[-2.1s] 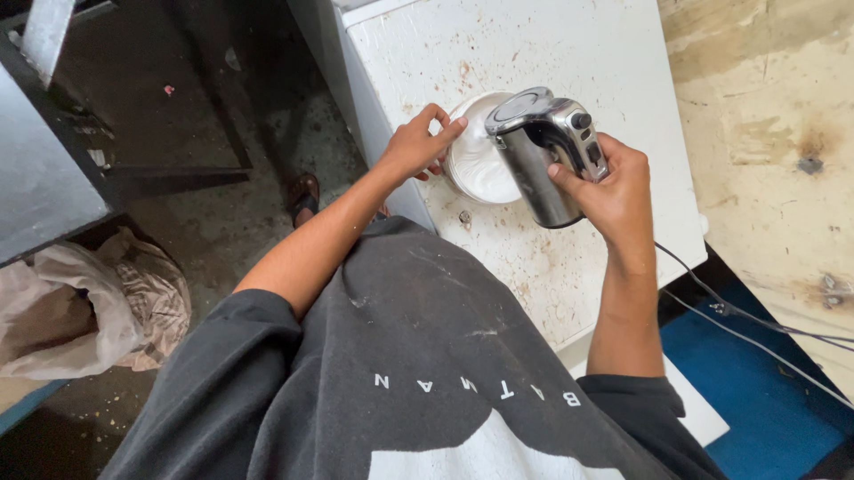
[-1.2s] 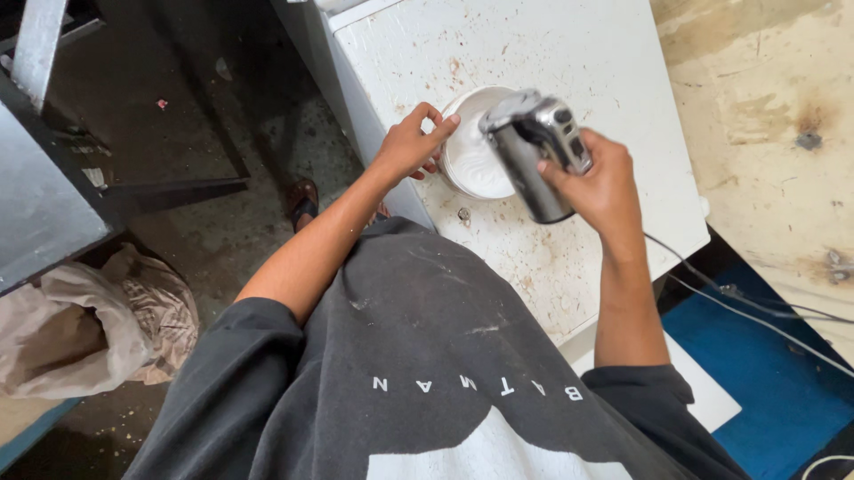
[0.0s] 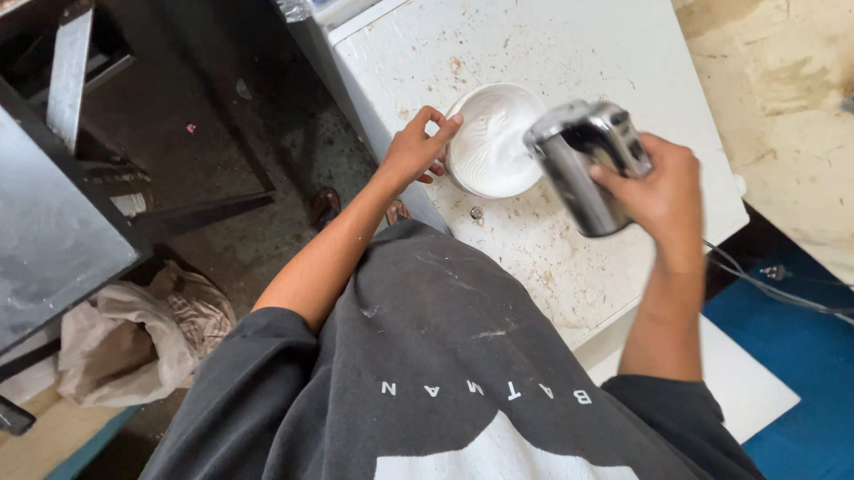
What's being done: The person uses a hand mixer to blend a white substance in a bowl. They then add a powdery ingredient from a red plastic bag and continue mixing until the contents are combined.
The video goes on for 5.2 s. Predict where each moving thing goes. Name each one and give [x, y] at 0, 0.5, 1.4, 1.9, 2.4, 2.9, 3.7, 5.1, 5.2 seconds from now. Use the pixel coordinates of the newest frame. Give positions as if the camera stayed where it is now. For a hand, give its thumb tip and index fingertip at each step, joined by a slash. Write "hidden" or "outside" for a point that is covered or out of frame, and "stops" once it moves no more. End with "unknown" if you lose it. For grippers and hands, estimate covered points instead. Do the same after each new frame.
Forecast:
silver electric hand mixer: [584, 165] [549, 168] [573, 154] [558, 189] [551, 154] [550, 200] [539, 169] [532, 165] [532, 165]
white tub of whipped cream mixture: [495, 140] [491, 138] [497, 144] [494, 144] [486, 146] [489, 144] [482, 147] [480, 143] [476, 142]
right hand: [591, 170]/[608, 148] [555, 176]/[562, 156] [575, 161]/[591, 143] [563, 199]/[575, 181] [557, 165]/[570, 147] [562, 210]/[574, 203] [543, 179]/[551, 164] [534, 175]/[554, 156] [536, 173]/[555, 156]

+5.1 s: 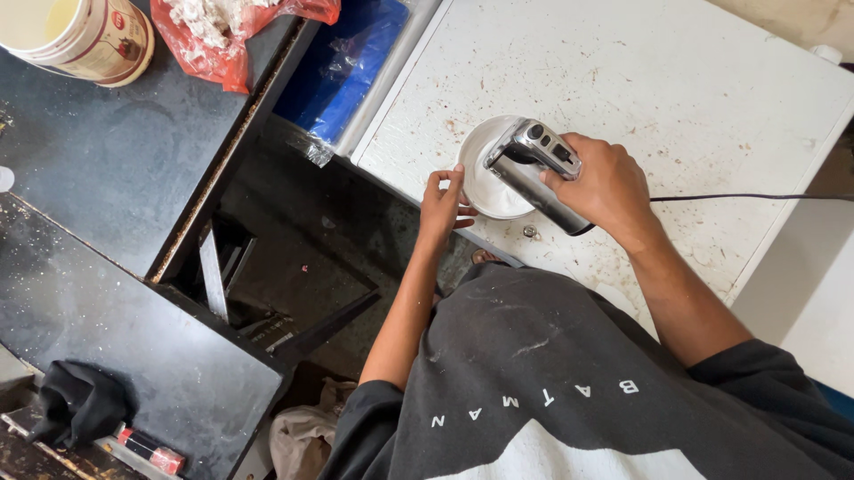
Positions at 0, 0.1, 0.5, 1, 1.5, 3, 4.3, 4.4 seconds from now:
silver electric hand mixer: [538, 171] [538, 170] [565, 174] [544, 140] [552, 145] [557, 186] [574, 163] [578, 172]
right hand: [543, 178]/[555, 152] [543, 176]/[556, 151] [568, 180]/[575, 167] [544, 147]/[550, 124] [555, 151]/[560, 128] [559, 195]/[566, 181] [587, 167]/[597, 148] [592, 177]/[601, 162]

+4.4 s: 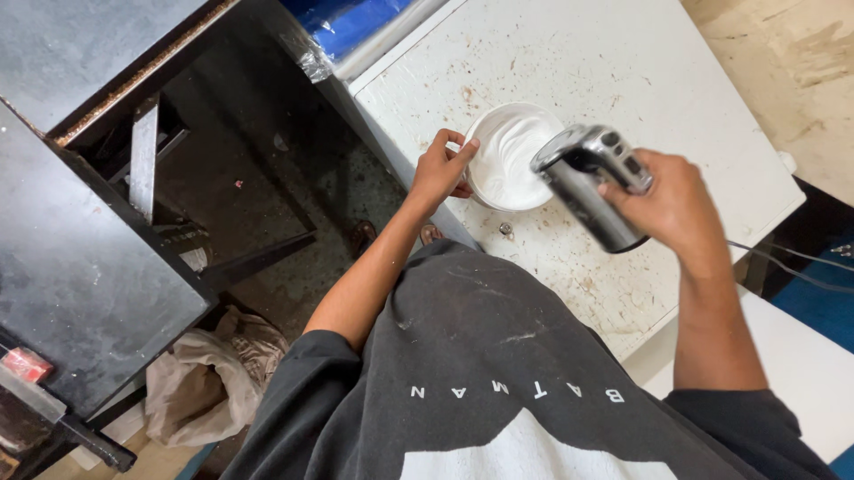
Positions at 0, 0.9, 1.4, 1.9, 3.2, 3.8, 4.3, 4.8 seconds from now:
silver electric hand mixer: [591, 184] [563, 150] [596, 166] [549, 134] [573, 152] [585, 134] [611, 165] [591, 195]
left hand: [477, 142]/[466, 145] [481, 139]/[471, 141] [484, 136]/[472, 137] [481, 132]/[471, 135] [482, 131]/[473, 132] [479, 133]/[469, 133] [483, 134]/[471, 135] [503, 147]/[477, 150]
right hand: [604, 193]/[615, 182] [569, 158]/[581, 143] [605, 169]/[618, 148] [558, 145]/[563, 124] [586, 160]/[599, 143] [592, 139]/[602, 120] [615, 178]/[631, 168] [598, 202]/[611, 195]

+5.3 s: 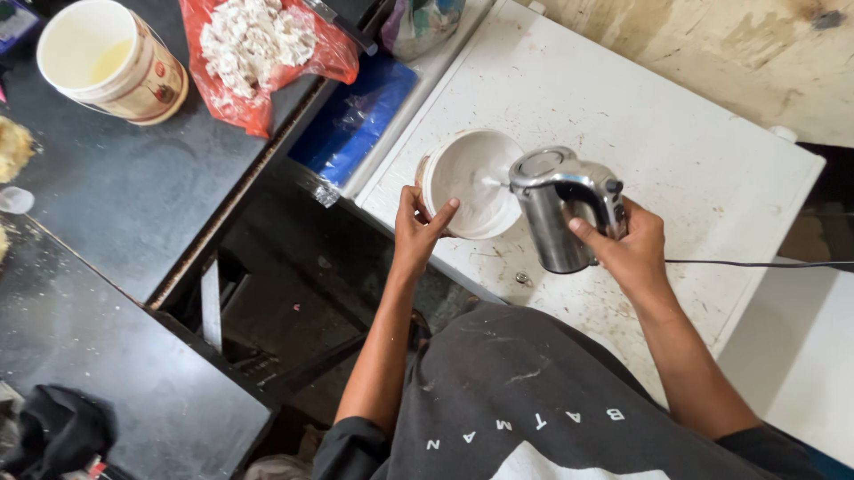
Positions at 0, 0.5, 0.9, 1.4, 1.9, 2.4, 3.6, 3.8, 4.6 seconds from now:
silver electric hand mixer: [563, 207] [540, 184] [536, 227] [533, 209] [527, 230] [528, 217] [508, 204] [529, 219] [530, 211]
white tub of whipped cream mixture: [471, 184] [468, 186] [457, 181] [470, 202] [464, 192] [472, 210] [489, 206] [495, 199] [490, 197]
left hand: [454, 201]/[430, 203] [466, 206]/[438, 204] [437, 203]/[416, 200] [459, 217]/[439, 213] [439, 212]/[423, 210] [442, 216]/[428, 228] [442, 212]/[432, 218] [443, 212]/[435, 216] [484, 231]/[451, 225]
right hand: [572, 223]/[584, 214] [549, 205]/[563, 198] [548, 246]/[557, 238] [544, 226]/[560, 219] [542, 246]/[552, 236] [536, 220]/[546, 205] [515, 208]/[516, 189] [537, 221]/[537, 202] [530, 213]/[543, 201]

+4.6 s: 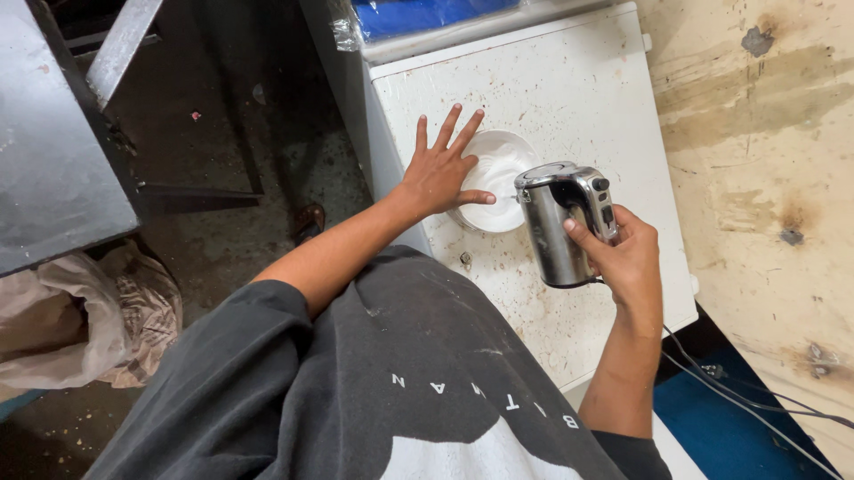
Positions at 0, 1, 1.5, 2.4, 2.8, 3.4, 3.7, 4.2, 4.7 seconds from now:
silver electric hand mixer: [564, 223] [575, 219] [581, 215] [588, 206] [591, 212] [618, 262] [663, 296] [654, 277] [625, 265]
left hand: [497, 203]/[466, 172] [462, 223]/[471, 173] [435, 218]/[461, 182] [439, 216]/[460, 178] [434, 216]/[457, 178] [429, 204]/[425, 183] [466, 191]/[456, 170] [487, 184]/[473, 156] [478, 161]/[458, 152]
right hand: [567, 225]/[580, 223] [595, 206]/[590, 213] [631, 191]/[605, 210] [645, 192]/[616, 191] [655, 207]/[625, 201] [640, 304]/[648, 301] [675, 345]/[691, 334] [645, 306]/[648, 304] [615, 294]/[618, 291]

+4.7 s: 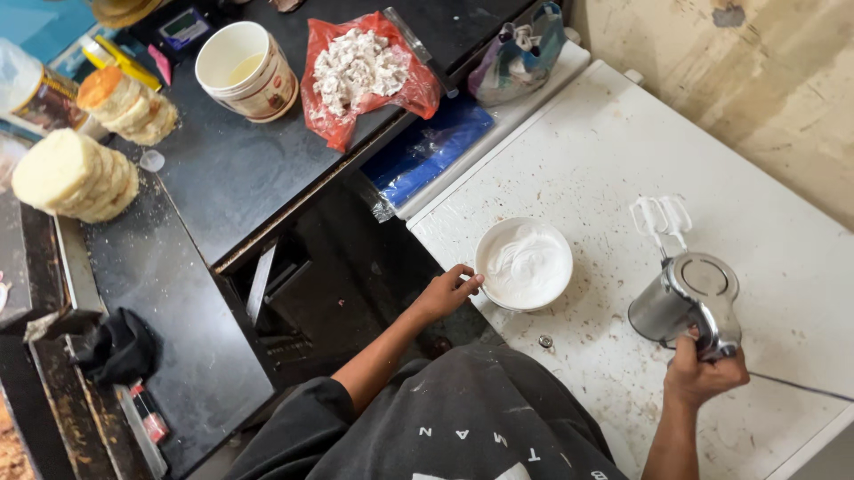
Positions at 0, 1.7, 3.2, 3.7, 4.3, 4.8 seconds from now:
silver electric hand mixer: [686, 299] [664, 287] stops
red plastic bag of white powder: [363, 76] [363, 76] [313, 89] [319, 107] [292, 101] [315, 108]
long knife with black handle: [420, 51] [420, 51] [393, 43] [404, 49] stops
left hand: [482, 278]/[474, 278] [411, 234]/[404, 235] [312, 140]/[317, 149] [282, 127]/[286, 121] [288, 129]/[291, 134] [280, 113]/[304, 111]
right hand: [689, 333]/[692, 328] [689, 228]/[727, 208] [426, 73]/[424, 60] [377, 86]/[379, 87] [336, 93]/[323, 88] [371, 99]/[349, 93]

